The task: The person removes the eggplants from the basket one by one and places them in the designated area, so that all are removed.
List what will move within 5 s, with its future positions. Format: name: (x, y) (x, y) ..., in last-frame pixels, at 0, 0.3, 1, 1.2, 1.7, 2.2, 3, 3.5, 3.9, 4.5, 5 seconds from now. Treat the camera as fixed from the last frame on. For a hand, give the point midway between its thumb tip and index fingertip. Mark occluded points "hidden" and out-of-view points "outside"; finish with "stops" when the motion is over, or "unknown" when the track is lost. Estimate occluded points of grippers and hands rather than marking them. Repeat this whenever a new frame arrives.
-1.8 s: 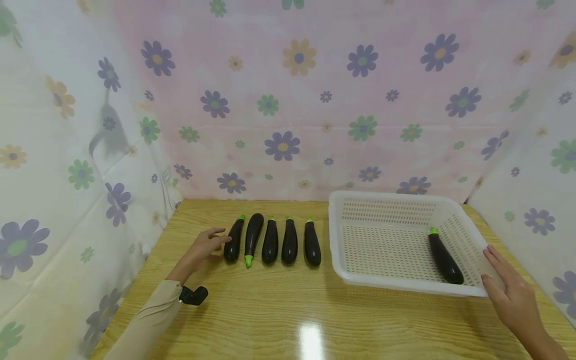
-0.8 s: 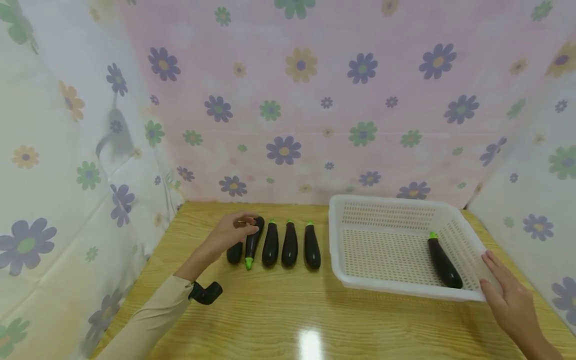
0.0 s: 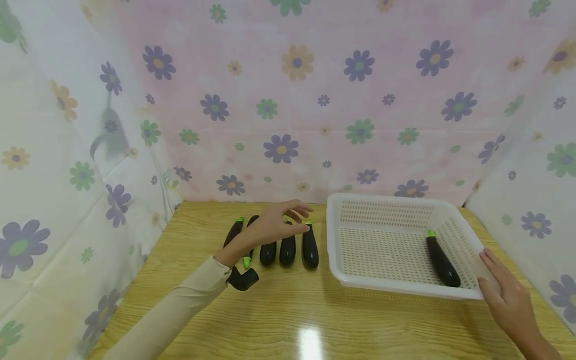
dark purple eggplant with green stem: (442, 261) (442, 261) (442, 261) (442, 261) (442, 261) (442, 261) (444, 264) (437, 261) (420, 260) (415, 249) (409, 236)
left hand: (316, 221) (335, 219) (374, 226) (381, 230) (403, 235) (426, 240) (465, 265) (454, 277) (441, 271) (432, 256) (428, 241)

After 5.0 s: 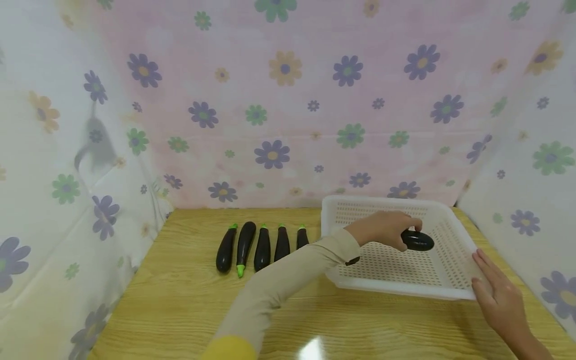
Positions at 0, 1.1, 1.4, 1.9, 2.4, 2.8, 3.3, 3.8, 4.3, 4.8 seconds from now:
dark purple eggplant with green stem: (401, 238) (372, 231) (357, 230) (327, 230) (299, 224) (280, 225) (263, 223) (248, 223) (234, 226) (219, 229)
left hand: (420, 243) (388, 234) (373, 232) (343, 232) (316, 223) (298, 223) (281, 220) (264, 218) (250, 217) (234, 217)

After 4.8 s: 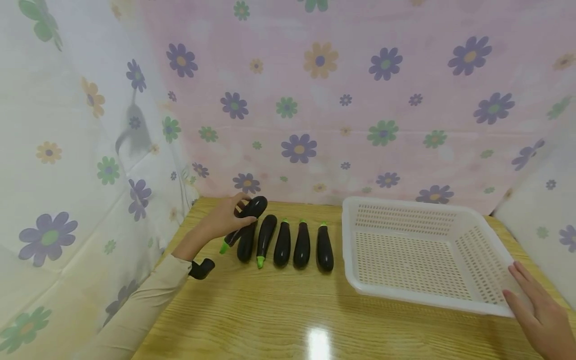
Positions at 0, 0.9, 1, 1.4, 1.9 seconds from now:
dark purple eggplant with green stem: (245, 220) (234, 228) (234, 229) stops
left hand: (259, 210) (244, 214) (243, 215) (241, 219) (242, 220)

